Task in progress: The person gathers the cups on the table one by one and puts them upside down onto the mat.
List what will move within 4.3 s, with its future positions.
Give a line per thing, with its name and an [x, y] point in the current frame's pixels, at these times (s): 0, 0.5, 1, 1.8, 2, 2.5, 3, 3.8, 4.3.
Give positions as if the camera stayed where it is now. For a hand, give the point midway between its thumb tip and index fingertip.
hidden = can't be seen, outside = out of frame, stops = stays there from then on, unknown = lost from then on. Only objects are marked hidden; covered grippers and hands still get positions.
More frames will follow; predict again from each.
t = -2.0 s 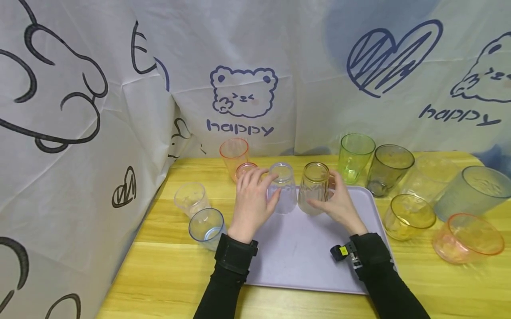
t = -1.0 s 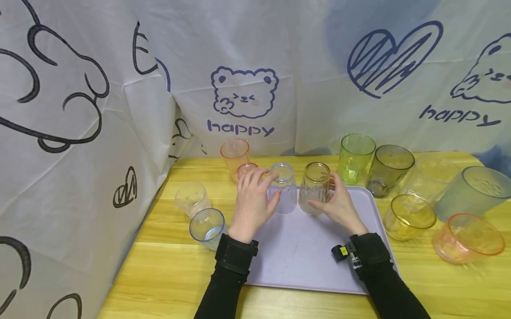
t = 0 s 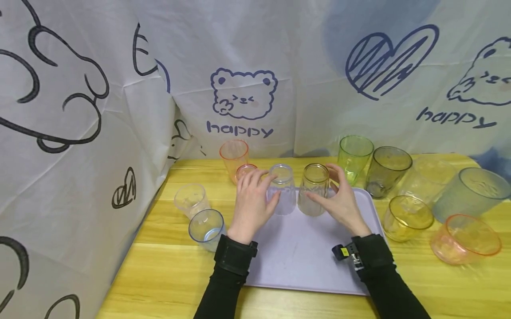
tall pink translucent cup: [236, 159] [236, 159] [236, 159] [236, 159] [236, 159] [231, 164] [219, 170] [220, 168] [219, 151]
left hand: [276, 183] [268, 181] [249, 169] [241, 146] [241, 145] [233, 147] [218, 153] [221, 156] [220, 144]
right hand: [313, 178] [312, 173] [294, 169] [277, 157] [278, 158] [274, 162] [261, 169] [261, 174] [267, 172]

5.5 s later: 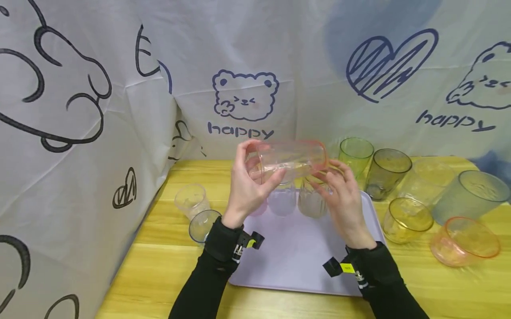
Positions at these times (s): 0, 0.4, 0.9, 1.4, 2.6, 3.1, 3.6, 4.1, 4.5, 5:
tall pink translucent cup: [291, 160] [300, 173] [309, 183] [315, 182] [339, 187] [352, 186] [362, 182] [356, 184] [351, 188] [348, 191]
left hand: [271, 156] [279, 170] [289, 177] [296, 185] [318, 198] [316, 193] [309, 189] [309, 192] stops
right hand: [320, 167] [322, 165] [323, 168] [329, 167] [340, 163] [347, 164] [351, 164] [346, 168] [344, 174] [340, 176]

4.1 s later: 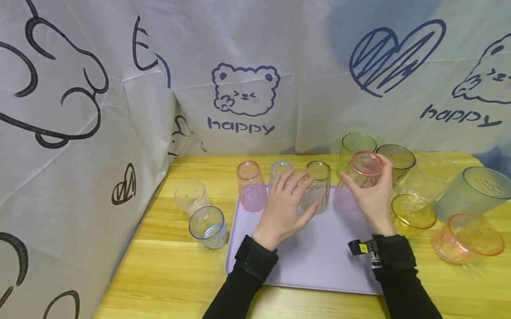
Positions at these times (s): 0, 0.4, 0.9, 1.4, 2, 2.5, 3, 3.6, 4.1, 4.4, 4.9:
tall pink translucent cup: [358, 181] [354, 186] stops
left hand: [310, 189] [310, 191] [309, 190] [310, 190] [310, 191] [310, 191] [309, 189] [310, 186] [326, 179] [339, 177] [352, 178]
right hand: [348, 165] [346, 170] [342, 173] [345, 171] [345, 170] [345, 170] [348, 166] [356, 163] [376, 155] [380, 153] [374, 155]

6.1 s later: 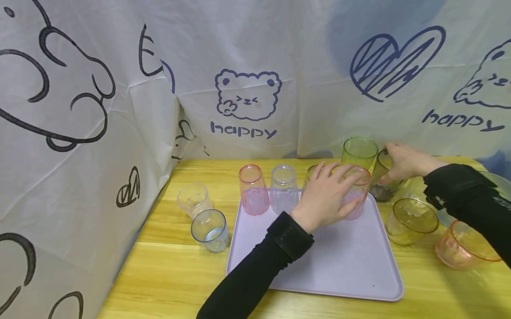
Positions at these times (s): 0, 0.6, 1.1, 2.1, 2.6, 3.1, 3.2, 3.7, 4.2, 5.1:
dark gray translucent cup: [387, 175] [394, 161] [406, 142] [332, 148] [304, 173] [299, 182] [298, 183] [292, 186] [291, 185] [261, 202]
left hand: [354, 185] [344, 179] [331, 173] [277, 164] [257, 161] [266, 165] [269, 166] [289, 173] [290, 174] [265, 193]
right hand: [373, 165] [383, 152] [397, 137] [338, 147] [315, 173] [310, 178] [309, 178] [304, 180] [301, 182] [302, 194]

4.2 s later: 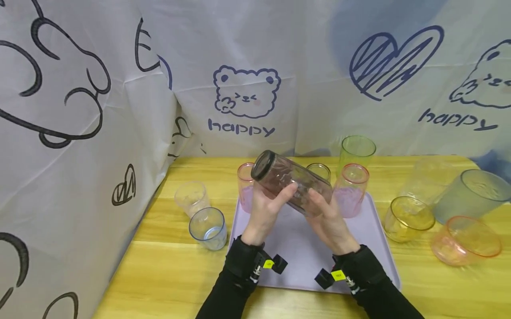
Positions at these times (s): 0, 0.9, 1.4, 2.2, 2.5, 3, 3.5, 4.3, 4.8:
dark gray translucent cup: [292, 183] [261, 201] [254, 211] [253, 217] stops
left hand: [290, 172] [264, 191] [258, 201] [252, 200] [251, 199] [249, 200] [251, 198] [252, 192] [261, 183]
right hand: [301, 180] [302, 192] [293, 201] [293, 204] [292, 205] [293, 206] [291, 207] [296, 211] [317, 188]

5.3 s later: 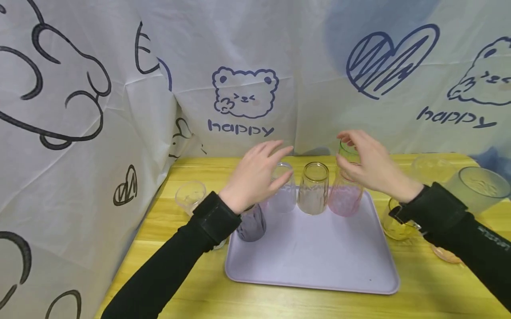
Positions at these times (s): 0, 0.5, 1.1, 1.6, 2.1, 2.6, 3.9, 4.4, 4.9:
green translucent cup: [348, 153] [348, 153] [348, 153] [346, 151] [345, 148] [342, 132] [321, 166] [307, 181] [305, 184]
left hand: [288, 159] [303, 147] [311, 149] [313, 150] [309, 144] [301, 140] [274, 151] [275, 159] [281, 164]
right hand: [331, 148] [334, 138] [330, 143] [336, 149] [337, 143] [338, 128] [334, 165] [324, 184] [322, 189]

